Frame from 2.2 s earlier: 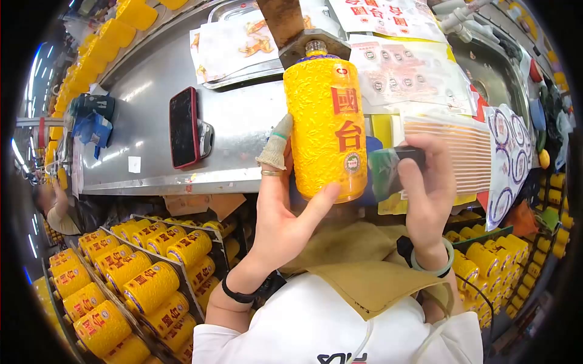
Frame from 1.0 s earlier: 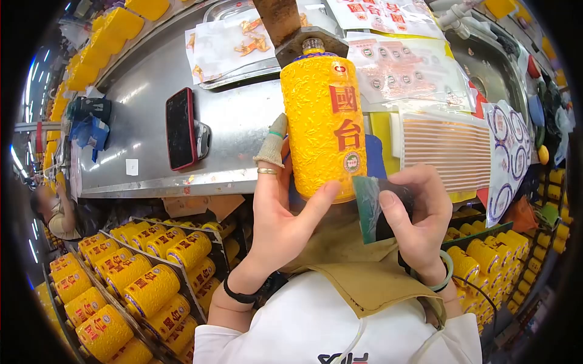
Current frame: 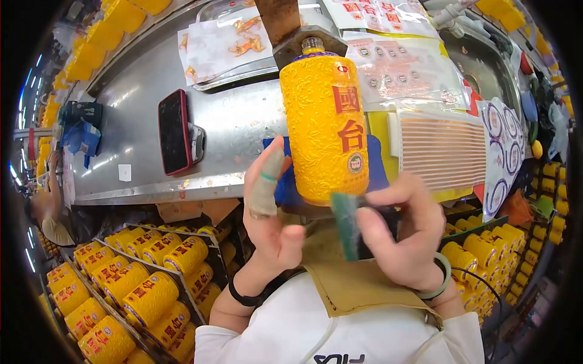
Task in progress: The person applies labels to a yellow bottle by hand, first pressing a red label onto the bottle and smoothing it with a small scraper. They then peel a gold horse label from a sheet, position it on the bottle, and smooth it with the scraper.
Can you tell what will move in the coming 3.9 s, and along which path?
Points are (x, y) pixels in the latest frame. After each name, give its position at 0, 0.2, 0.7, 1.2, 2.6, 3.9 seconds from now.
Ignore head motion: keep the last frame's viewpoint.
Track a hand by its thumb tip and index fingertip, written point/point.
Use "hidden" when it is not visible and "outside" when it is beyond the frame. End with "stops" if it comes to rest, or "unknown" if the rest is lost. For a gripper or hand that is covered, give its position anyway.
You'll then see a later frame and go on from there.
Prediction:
green and black scraper: (361, 227) (405, 201) (397, 204) (359, 220) (386, 191) (352, 211)
left hand: (302, 233)/(275, 151) (344, 210)/(335, 176) (331, 195)/(346, 194) (334, 196)/(305, 162) (346, 196)/(336, 168) (330, 199)/(290, 158)
right hand: (364, 211)/(377, 196) (406, 186)/(421, 172) (399, 186)/(412, 173) (364, 203)/(376, 194) (394, 169)/(398, 164) (373, 235)/(359, 231)

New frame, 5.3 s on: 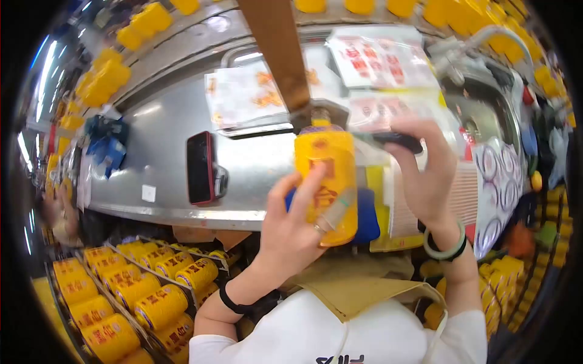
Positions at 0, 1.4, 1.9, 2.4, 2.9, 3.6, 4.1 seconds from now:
green and black scraper: (390, 141) (380, 146) (358, 197) (385, 216) (413, 168) (299, 121) (370, 119)
left hand: (330, 224)/(347, 195) (278, 272)/(274, 271) (284, 256)/(280, 257) (285, 252)/(282, 252) (288, 266)/(284, 265) (267, 272)/(257, 246) (335, 228)/(300, 170)
right hand: (392, 146)/(399, 128) (396, 135)/(390, 112) (369, 191)/(370, 166) (389, 218)/(412, 194) (424, 164)/(428, 132) (313, 139)/(303, 125) (371, 130)/(372, 110)

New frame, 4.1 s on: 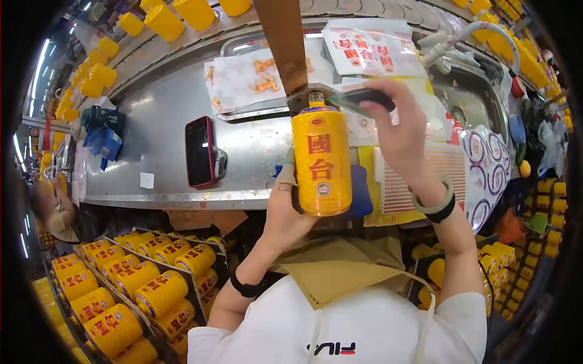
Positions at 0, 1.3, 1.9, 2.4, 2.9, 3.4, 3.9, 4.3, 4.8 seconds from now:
green and black scraper: (363, 100) (366, 152) (366, 158) (364, 160) (370, 158) (365, 159) (363, 157) stops
left hand: (332, 201)/(299, 148) (324, 164)/(303, 124) (330, 163)/(304, 119) (333, 161)/(296, 116) (332, 157)/(305, 117) (329, 160)/(299, 116) (332, 163)/(303, 116) (335, 164)/(298, 113) (335, 164)/(303, 113)
right hand: (363, 110)/(364, 92) (340, 164)/(347, 144) (361, 155)/(368, 134) (357, 158)/(363, 141) (364, 157)/(370, 139) (369, 156)/(369, 139) (363, 154)/(363, 137) (365, 152)/(363, 136) (362, 150)/(359, 135)

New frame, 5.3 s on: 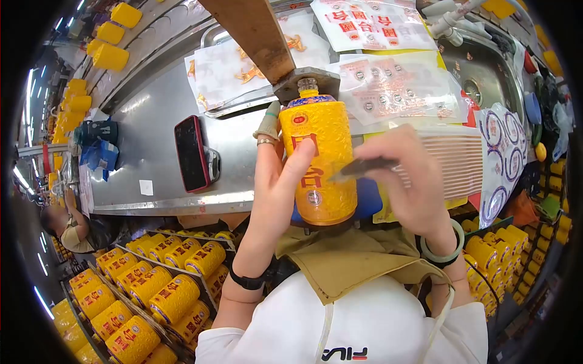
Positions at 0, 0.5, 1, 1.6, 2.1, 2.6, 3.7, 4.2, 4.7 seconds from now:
green and black scraper: (363, 167) (381, 123) (366, 152) (366, 150) (368, 148) (367, 149) (367, 155) (368, 156) (377, 165)
left hand: (310, 141)/(287, 105) (321, 158)/(283, 111) (326, 162)/(292, 112) unknown
right hand: (372, 168)/(366, 149) (387, 127)/(380, 109) (335, 161)/(347, 136) (336, 160)/(347, 137) (341, 156)/(347, 137) (333, 162)/(347, 135) (335, 170)/(349, 142) (339, 173)/(350, 143) (369, 155)/(360, 143)

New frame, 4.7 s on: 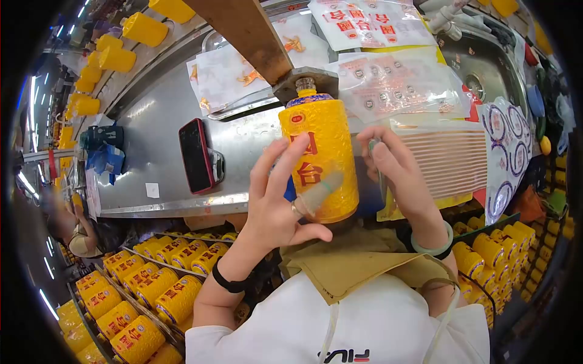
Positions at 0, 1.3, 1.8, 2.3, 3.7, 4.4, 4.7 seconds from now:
green and black scraper: (377, 162) (343, 252) (389, 180) (391, 197) (338, 221) (305, 123) (331, 45)
left hand: (339, 238)/(331, 179) (333, 210)/(281, 148) (330, 210)/(277, 161) (321, 215)/(311, 205) (328, 204)/(289, 163) (338, 211)/(266, 161) (339, 220)/(284, 159)
right hand: (369, 152)/(359, 140) (355, 253)/(343, 259) (389, 179)/(407, 153) (399, 190)/(401, 176) (358, 216)/(342, 218) (322, 133)/(310, 107) (333, 54)/(332, 33)

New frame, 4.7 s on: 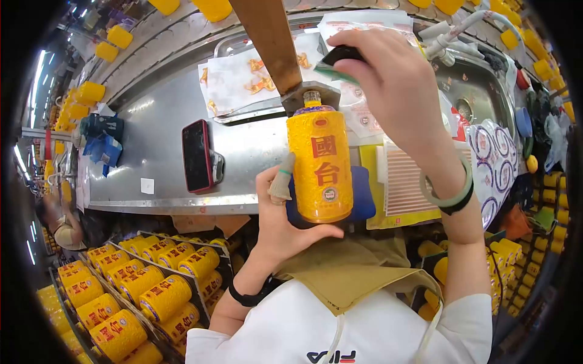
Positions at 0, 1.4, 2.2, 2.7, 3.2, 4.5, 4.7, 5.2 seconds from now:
green and black scraper: (343, 64) (334, 117) (390, 95) (415, 154) (433, 113) (440, 87) (441, 82) (348, 226)
left hand: (334, 220)/(289, 159) (291, 204)/(278, 146) (323, 209)/(288, 156) (332, 207)/(305, 158) (335, 210)/(303, 152) (324, 208)/(300, 156) (329, 208)/(299, 154) (333, 220)/(292, 154)
right hand: (343, 71)/(345, 54) (351, 149)/(343, 133) (388, 101)/(391, 85) (397, 147)/(400, 128) (433, 113)/(426, 101) (443, 76)/(447, 72) (428, 78)/(431, 74) (345, 206)/(337, 191)

